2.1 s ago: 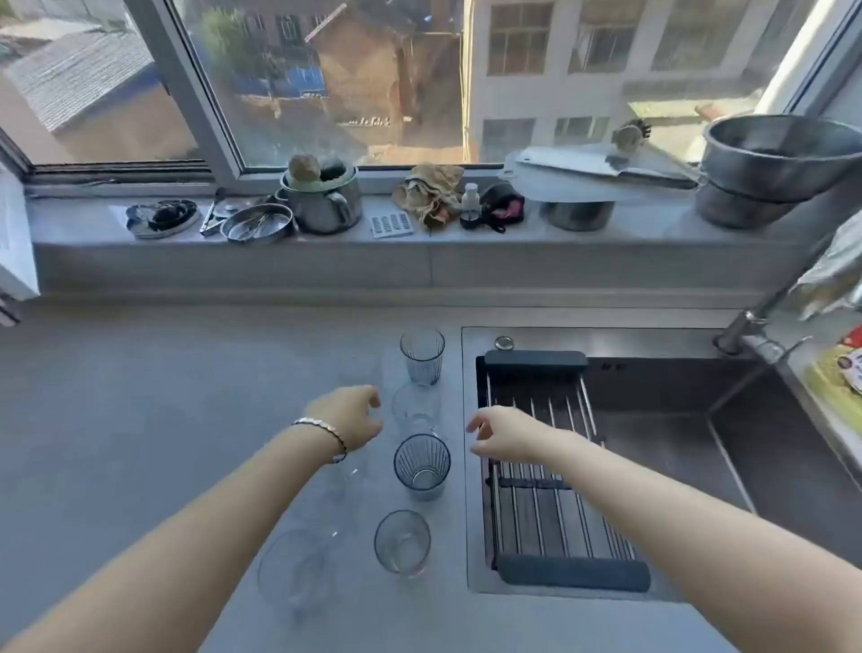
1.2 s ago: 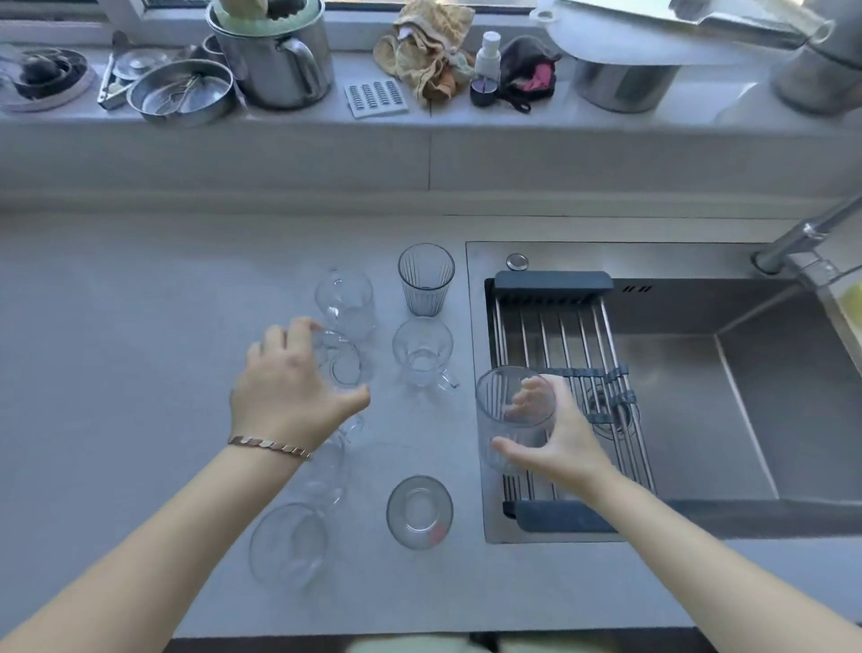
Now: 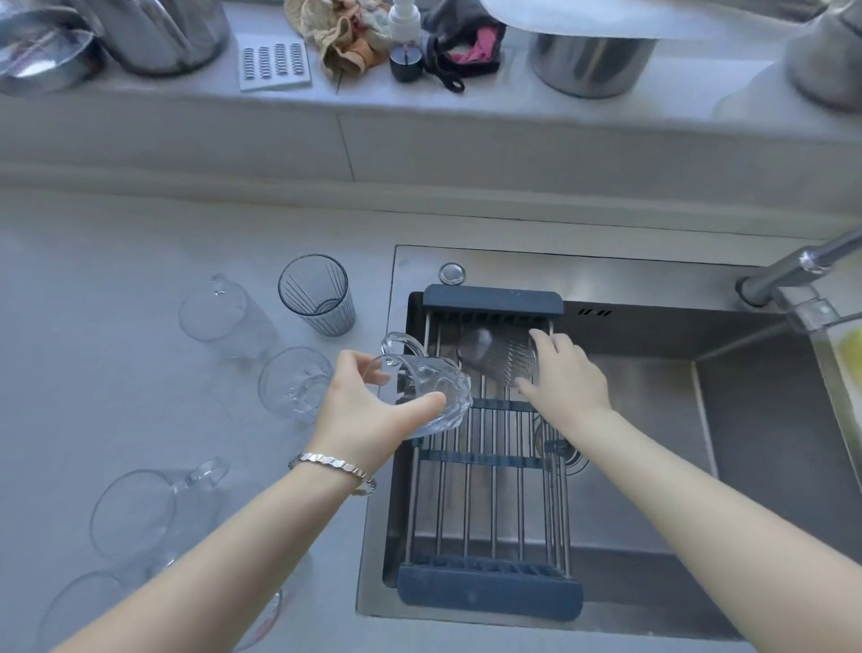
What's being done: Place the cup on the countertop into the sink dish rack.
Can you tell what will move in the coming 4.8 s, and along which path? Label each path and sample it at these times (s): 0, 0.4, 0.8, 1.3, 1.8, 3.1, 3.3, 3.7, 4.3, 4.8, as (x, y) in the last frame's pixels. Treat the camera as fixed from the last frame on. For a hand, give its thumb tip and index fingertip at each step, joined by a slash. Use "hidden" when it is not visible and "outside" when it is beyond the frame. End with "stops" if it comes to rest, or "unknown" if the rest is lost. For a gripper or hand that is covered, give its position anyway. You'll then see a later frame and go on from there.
ribbed gray glass tumbler: (498, 354) (488, 366) (476, 379) (488, 362) (470, 343) (455, 345) stops
small faceted glass mug: (426, 390) (459, 395) (554, 371) (561, 342) (508, 356) (521, 354) stops
clear faceted glass mug: (298, 384) (298, 384) (298, 384) (298, 384) (298, 384) (346, 409) (406, 448) (532, 491) (516, 429) (506, 429)
round frosted glass mug: (151, 514) (151, 514) (151, 514) hidden hidden (164, 494) (243, 452) (382, 459) (377, 450) (383, 434)
left hand: (441, 389)/(387, 357) (457, 401)/(422, 373) (484, 428)/(476, 351) (468, 384)/(468, 340) (467, 356)/(475, 312) (192, 505)/(176, 479) (267, 469)/(252, 420) (395, 486)/(381, 413) (389, 473)/(380, 401) (397, 454)/(386, 388)
right hand: (520, 373)/(534, 326) (466, 387)/(446, 364) (535, 384)/(552, 338) (539, 362)/(561, 317) (511, 382)/(513, 337) (325, 443)/(354, 371) (388, 484)/(420, 396) (518, 490)/(536, 444) (507, 441)/(508, 402) (478, 454)/(492, 386)

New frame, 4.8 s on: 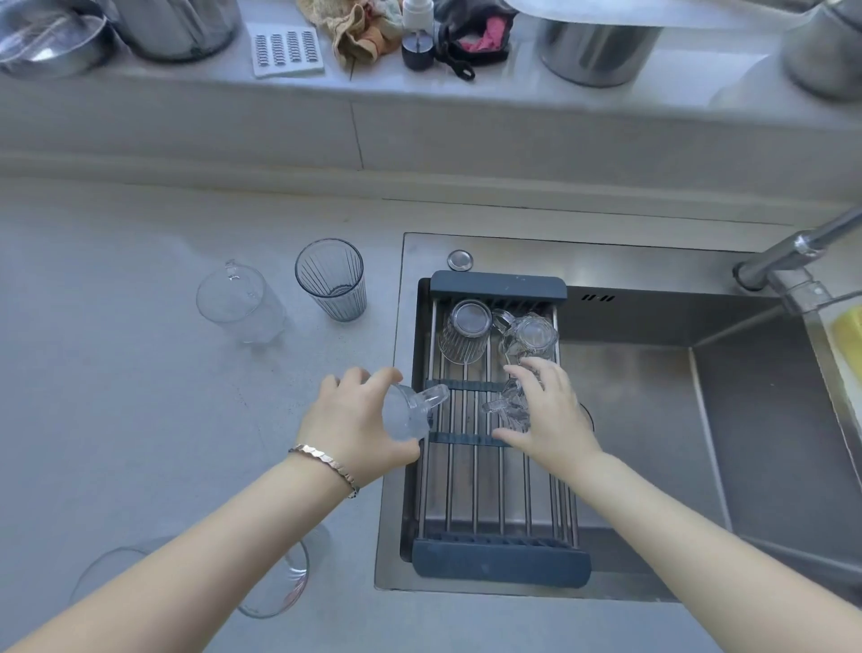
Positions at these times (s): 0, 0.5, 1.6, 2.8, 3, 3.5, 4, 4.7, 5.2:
clear faceted glass mug: (517, 408) hidden (531, 393) stops
round frosted glass mug: (403, 411) (459, 424) (462, 386) hidden hidden (473, 379) stops
ribbed gray glass tumbler: (331, 279) (331, 279) (331, 279) (331, 279) (336, 269) (481, 455) (541, 483) (535, 451) (535, 451)
frosted glass mug: (240, 303) (240, 303) (240, 303) (240, 303) (244, 297) (278, 311) (424, 444) (443, 469) (468, 461)
left hand: (417, 429)/(403, 367) (435, 437)/(418, 367) (356, 427)/(366, 413) (269, 356)/(280, 342) (238, 333)/(227, 294) (295, 339)/(260, 277) (442, 485)/(423, 394) (468, 473)/(413, 415) (410, 470)/(399, 440)
right hand: (491, 433)/(503, 368) (462, 454)/(478, 391) (439, 397)/(486, 369) (313, 326)/(365, 250) (308, 300)/(350, 248) (448, 440)/(467, 389) (548, 509)/(550, 453) (477, 534)/(491, 424) (476, 491)/(465, 420)

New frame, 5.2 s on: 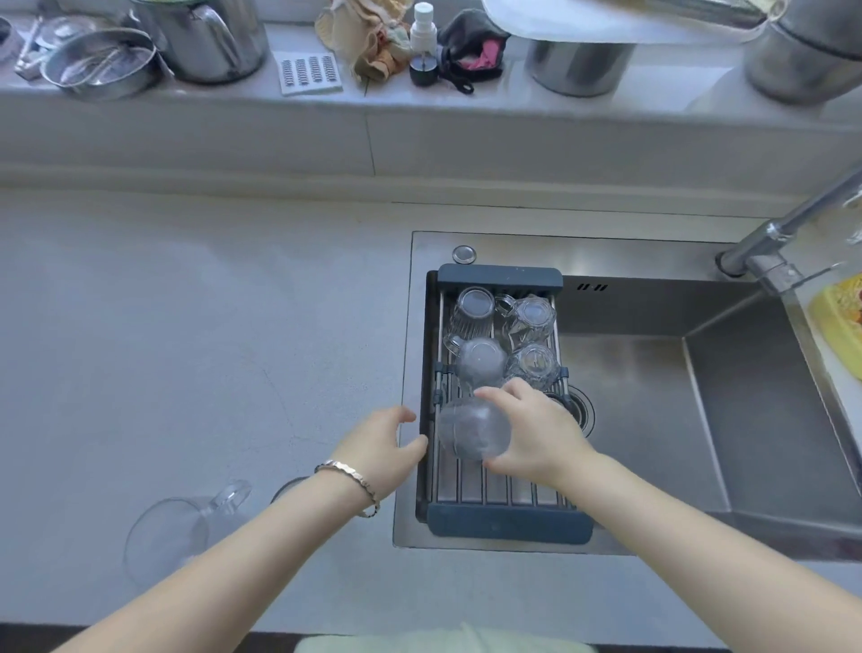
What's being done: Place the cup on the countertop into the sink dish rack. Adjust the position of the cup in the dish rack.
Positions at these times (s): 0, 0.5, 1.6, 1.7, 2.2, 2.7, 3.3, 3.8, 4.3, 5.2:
frosted glass mug: (475, 428) (463, 414) (470, 404) stops
glass with red print: (288, 490) (288, 490) (282, 522) (303, 508) (561, 498) (544, 477) stops
large scalloped glass mug: (178, 539) (178, 539) (180, 524) (196, 512) (410, 464) (427, 466) (478, 481) (482, 463) (484, 475) (484, 475)
left hand: (424, 429)/(413, 408) (408, 483)/(442, 449) (216, 541)/(197, 498) (234, 526)/(213, 483) (423, 484)/(401, 418) (442, 491)/(421, 421) (480, 506)/(465, 438) (405, 504)/(441, 473) (422, 422)/(440, 404) (487, 314)/(475, 278)
right hand: (484, 450)/(473, 388) (467, 432)/(466, 380) (297, 552)/(296, 481) (318, 541)/(319, 479) (557, 513)/(563, 462) (543, 486)/(549, 451) (483, 498)/(490, 435) (471, 486)/(481, 431) (479, 421)/(484, 402) (515, 321)/(519, 288)

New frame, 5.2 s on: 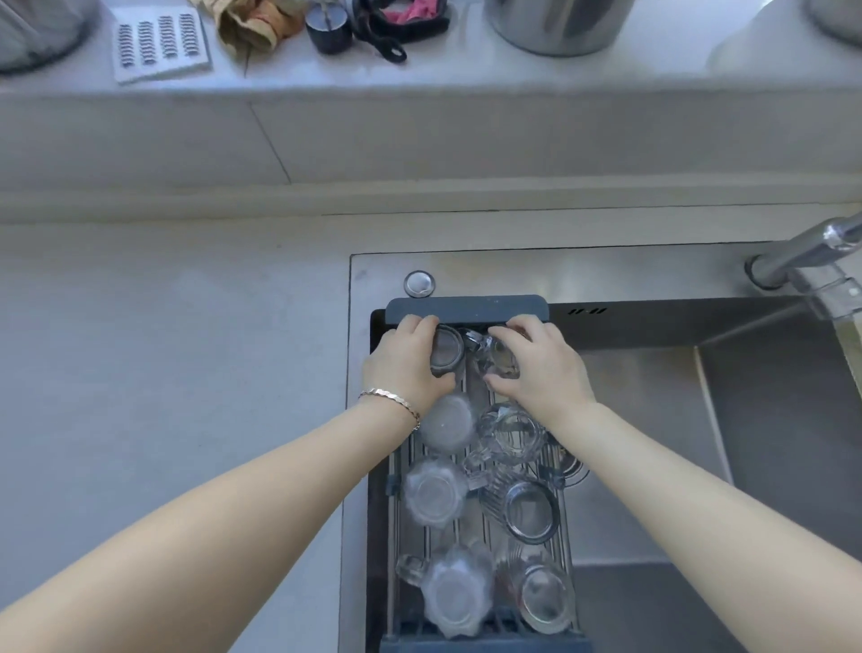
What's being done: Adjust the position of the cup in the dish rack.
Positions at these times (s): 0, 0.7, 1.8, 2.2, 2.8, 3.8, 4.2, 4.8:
ribbed gray glass tumbler: (523, 505) (523, 505) (523, 505) (523, 505) (512, 509) (530, 519) (538, 523) (538, 523)
frosted glass mug: (436, 490) (436, 490) (436, 490) (436, 490) (443, 502) (443, 530) (433, 491) (437, 491)
left hand: (450, 369)/(433, 317) (453, 446)/(445, 378) (462, 444)/(446, 381) (460, 446)/(429, 397) (425, 536)/(448, 466) (434, 549)/(402, 474) (355, 533)/(364, 508) (380, 540)/(392, 510)
right hand: (487, 373)/(492, 326) (494, 460)/(487, 391) (486, 409)/(529, 388) (498, 443)/(522, 379) (504, 545)/(499, 467) (442, 581)/(447, 476) (425, 531)/(445, 455) (430, 535)/(450, 471)

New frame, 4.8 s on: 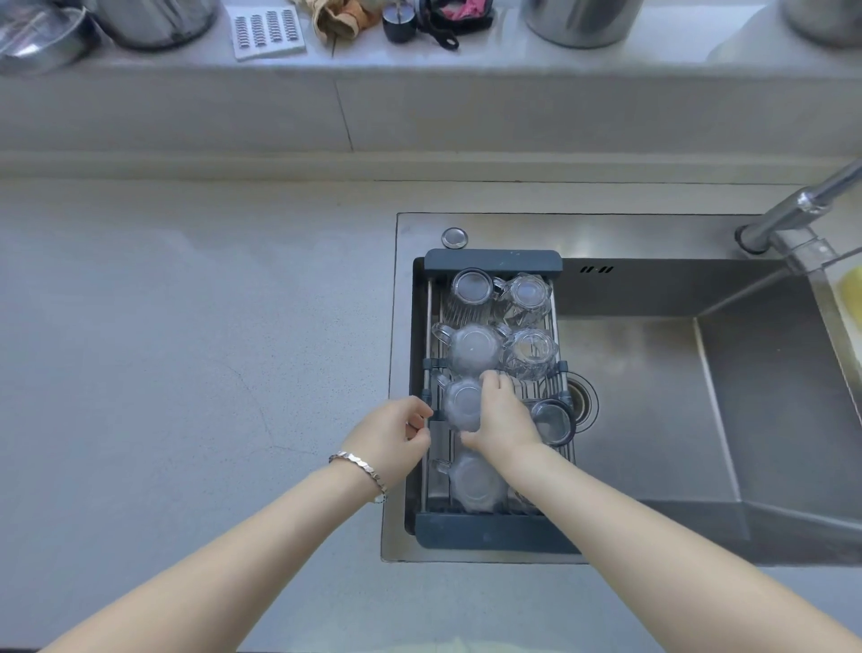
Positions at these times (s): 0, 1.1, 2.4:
ribbed gray glass tumbler: (550, 420) (535, 403) (535, 408)
glass with red print: (546, 490) (546, 490) (532, 462)
large scalloped glass mug: (477, 481) (477, 481) (465, 464)
left hand: (424, 423)/(432, 407) (484, 424)/(467, 361) (452, 491)/(469, 441)
right hand: (460, 434)/(478, 387) (517, 425)/(543, 374) (522, 483)/(538, 435)

